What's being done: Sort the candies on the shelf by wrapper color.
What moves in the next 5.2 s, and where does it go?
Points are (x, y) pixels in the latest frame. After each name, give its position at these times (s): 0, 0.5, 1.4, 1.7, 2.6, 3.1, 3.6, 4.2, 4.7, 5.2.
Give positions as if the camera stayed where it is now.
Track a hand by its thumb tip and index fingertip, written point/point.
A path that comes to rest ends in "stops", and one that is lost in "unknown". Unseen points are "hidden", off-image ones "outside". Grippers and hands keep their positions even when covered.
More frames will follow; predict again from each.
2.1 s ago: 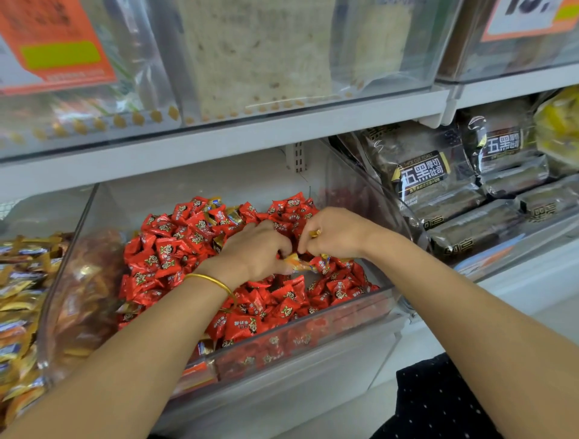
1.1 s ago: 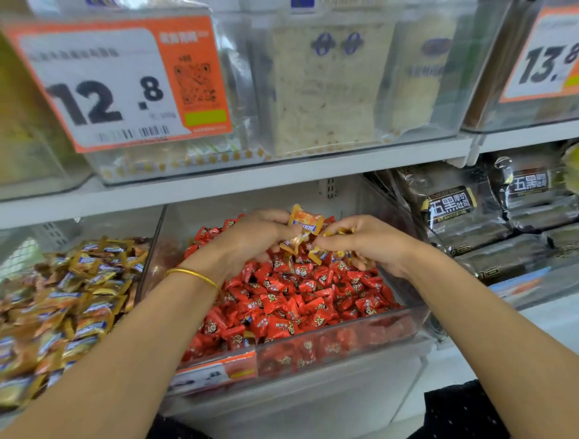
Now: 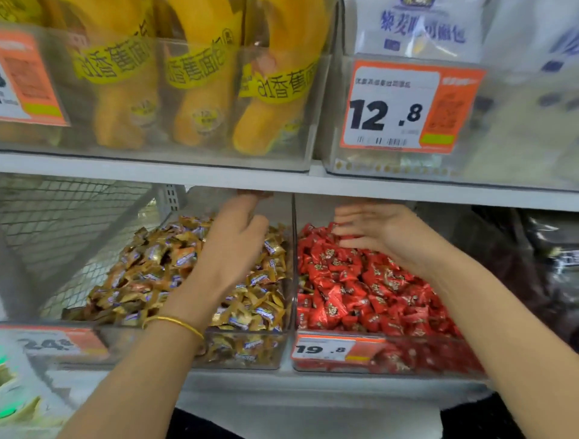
bunch of gold-wrapped candies: hidden hidden hidden hidden (445, 255) (395, 249) (394, 250) (389, 249) (405, 266) (374, 243)
left hand: (262, 212)/(277, 185) (358, 247)/(369, 227) (406, 290)/(409, 280) (402, 294)/(388, 301) (423, 259)/(418, 254) (401, 236)/(384, 243) (395, 241)/(390, 246) (388, 244)/(384, 237) (422, 237)/(427, 252) (389, 241)/(386, 231)
right hand: (349, 223)/(335, 216) (415, 251)/(400, 252) (414, 278)/(406, 287) (421, 278)/(398, 269) (432, 268)/(433, 265) (423, 330)/(402, 312) (444, 339)/(430, 332) (404, 302)/(399, 286) (406, 255)/(397, 248) (417, 273)/(403, 273)

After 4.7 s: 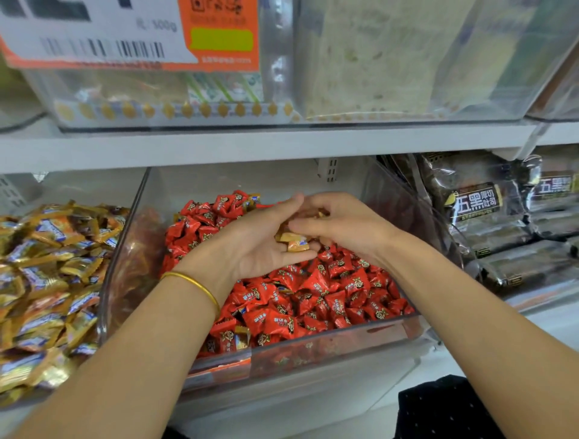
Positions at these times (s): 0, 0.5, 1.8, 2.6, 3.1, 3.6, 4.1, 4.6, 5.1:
bunch of gold-wrapped candies: (294, 240) (259, 217) (214, 201) (199, 187) (204, 187) (208, 186) (164, 218) hidden hidden
bunch of gold-wrapped candies: hidden hidden (276, 214) (281, 188) (290, 199) (286, 213) (261, 215) hidden hidden
left hand: (308, 202)/(319, 218) (274, 212)/(273, 199) (222, 196)/(222, 176) (216, 189)/(216, 179) (218, 189)/(218, 179) (224, 189)/(224, 178) (189, 221)/(204, 196) outside (173, 229)/(210, 203)
right hand: (291, 227)/(284, 219) (318, 242)/(303, 243) (266, 226)/(278, 223) (272, 193)/(270, 196) (290, 188)/(288, 193) (270, 224)/(275, 211) (232, 201)/(231, 210) (30, 218)/(51, 194) (219, 270)/(209, 234)

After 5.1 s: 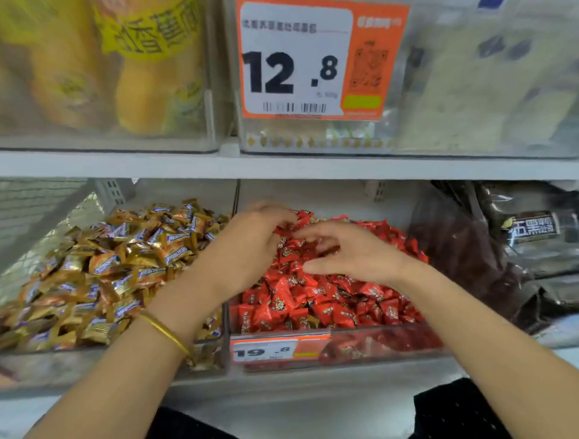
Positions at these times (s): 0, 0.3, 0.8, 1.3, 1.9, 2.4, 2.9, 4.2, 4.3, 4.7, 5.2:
bunch of red-wrapped candies: hidden hidden (279, 253) (389, 213) hidden hidden hidden hidden hidden hidden hidden
bunch of gold-wrapped candies: hidden hidden hidden hidden hidden hidden (358, 246) (349, 279) (354, 280) (403, 248) (420, 238)
bunch of gold-wrapped candies: hidden hidden hidden hidden hidden hidden hidden (325, 239) (328, 239) (354, 280) (345, 284)
left hand: (270, 229)/(297, 211) (265, 209)/(290, 190) (260, 204)/(278, 188) (301, 219)/(316, 206) (310, 263)/(308, 250) (305, 257)/(312, 257) (309, 256)/(309, 255) (321, 236)/(339, 234) (325, 238)/(343, 236) (356, 270)/(360, 270) (347, 285)/(348, 275)
right hand: (300, 266)/(290, 236) (272, 302)/(252, 229) (269, 275)/(257, 245) (379, 228)/(380, 203) (336, 260)/(333, 249) (343, 248)/(334, 246) (359, 236)/(363, 235) (342, 297)/(334, 283) (350, 291)/(347, 286) (393, 244)/(381, 234) (407, 226)/(401, 217)

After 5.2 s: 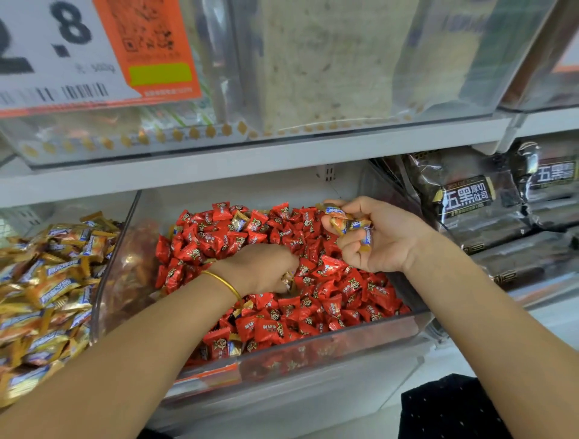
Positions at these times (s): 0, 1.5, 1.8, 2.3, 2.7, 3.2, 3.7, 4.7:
bunch of gold-wrapped candies: (349, 224) (334, 249) (330, 266) (313, 264) (258, 307) (286, 277) (96, 243) hidden
bunch of gold-wrapped candies: (288, 281) (243, 265) (250, 292) (232, 249) (214, 238) (204, 239) (3, 249) hidden
left hand: (289, 282)/(291, 270) (260, 284)/(265, 280) (253, 311)/(266, 297) (254, 250)/(243, 252) (233, 235)/(225, 240) (222, 241)/(229, 232) (38, 247)/(48, 230) (145, 244)/(181, 225)
right hand: (335, 212)/(326, 204) (309, 257)/(298, 256) (297, 263)/(282, 264) (310, 272)/(292, 273) (238, 345)/(233, 327) (282, 286)/(284, 284) (85, 242)/(83, 232) (212, 333)/(213, 331)

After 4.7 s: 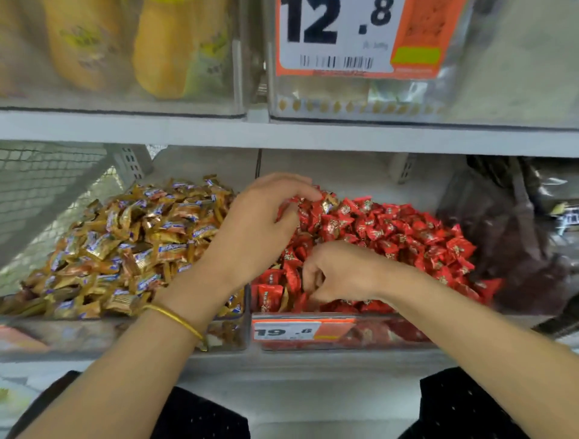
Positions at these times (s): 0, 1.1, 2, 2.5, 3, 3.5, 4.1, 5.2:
bunch of gold-wrapped candies: hidden hidden (353, 242) (362, 233) (374, 236) (364, 245) (375, 250) (354, 244)
bunch of gold-wrapped candies: hidden hidden hidden (311, 275) hidden hidden (305, 258) (300, 223)
left hand: (286, 203)/(320, 193) (309, 231)/(328, 229) (309, 294)/(332, 275) (322, 282)/(334, 251) (308, 216)/(330, 218) (295, 297)/(292, 255) (311, 237)/(321, 241) (327, 202)/(330, 212)
right hand: (310, 295)/(309, 295) (302, 289)/(285, 247) (339, 246)/(347, 243) (356, 240)/(345, 228) (353, 201)/(368, 221) (340, 230)/(329, 223) (350, 228)/(337, 210) (324, 216)/(317, 224)

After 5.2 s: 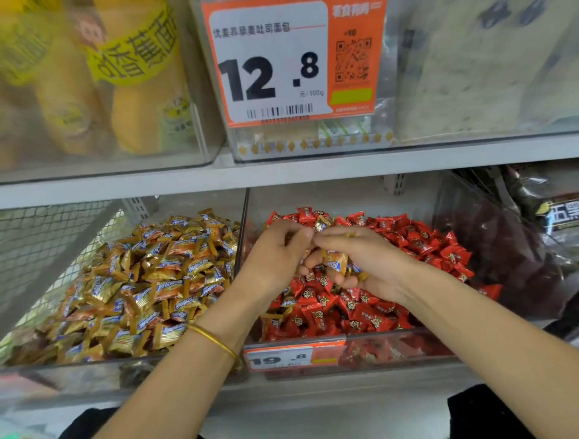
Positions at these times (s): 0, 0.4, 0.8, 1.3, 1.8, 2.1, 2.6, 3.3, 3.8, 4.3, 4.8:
bunch of gold-wrapped candies: (342, 263) (313, 275) (295, 293) (313, 262) (282, 301) (290, 293) (295, 237) hidden hidden hidden hidden
bunch of gold-wrapped candies: (285, 249) (280, 235) (272, 236) (253, 233) (249, 234) (245, 234) (190, 240) hidden hidden hidden hidden
left hand: (311, 225)/(316, 234) (274, 210)/(295, 212) (268, 210)/(290, 211) (249, 207)/(270, 209) (246, 208)/(266, 209) (244, 209)/(262, 208) (185, 218)/(197, 216) (139, 213)/(150, 193) (235, 237)/(252, 214) (258, 225)/(277, 209) (250, 206)/(273, 180)
right hand: (310, 239)/(303, 248) (304, 280)/(293, 289) (282, 300)/(289, 295) (304, 264)/(294, 267) (278, 310)/(280, 301) (277, 299)/(278, 283) (277, 226)/(275, 230) (225, 233)/(213, 206) (257, 326)/(261, 317) (309, 252)/(297, 255) (329, 256)/(292, 251)

